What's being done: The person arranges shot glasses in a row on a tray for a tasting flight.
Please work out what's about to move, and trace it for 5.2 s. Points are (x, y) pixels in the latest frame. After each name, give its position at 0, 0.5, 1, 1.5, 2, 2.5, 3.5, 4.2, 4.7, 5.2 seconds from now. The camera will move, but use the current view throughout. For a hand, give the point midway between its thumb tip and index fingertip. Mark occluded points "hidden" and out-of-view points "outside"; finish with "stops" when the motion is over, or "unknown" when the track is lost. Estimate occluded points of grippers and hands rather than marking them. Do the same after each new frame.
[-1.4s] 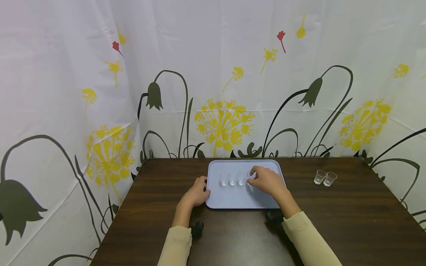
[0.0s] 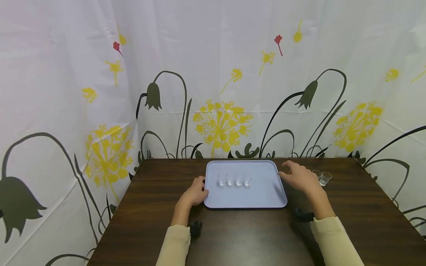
clear shot glass: (316, 175) (316, 175) (316, 175) (313, 177) (307, 171) (306, 171) (280, 170) (259, 177) (256, 179) (256, 179)
right hand: (271, 169) (295, 167) (303, 171) (304, 173) (296, 172) (295, 172) (267, 169) (249, 175) stops

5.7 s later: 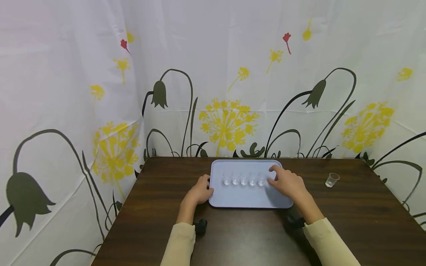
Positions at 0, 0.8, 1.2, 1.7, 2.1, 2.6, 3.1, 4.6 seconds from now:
clear shot glass: (331, 180) (331, 180) (331, 180) (331, 180) (332, 180) (331, 180) (330, 180) (287, 176)
right hand: (260, 176) (304, 163) (323, 164) (326, 172) (324, 173) (322, 174) (321, 175) (274, 171)

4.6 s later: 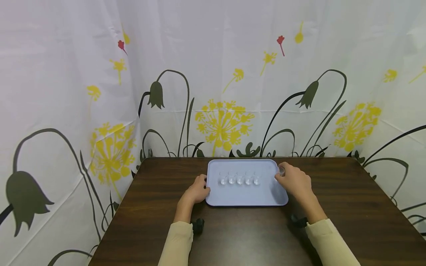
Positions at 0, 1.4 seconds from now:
clear shot glass: (282, 174) (266, 178)
right hand: (269, 170) (256, 174)

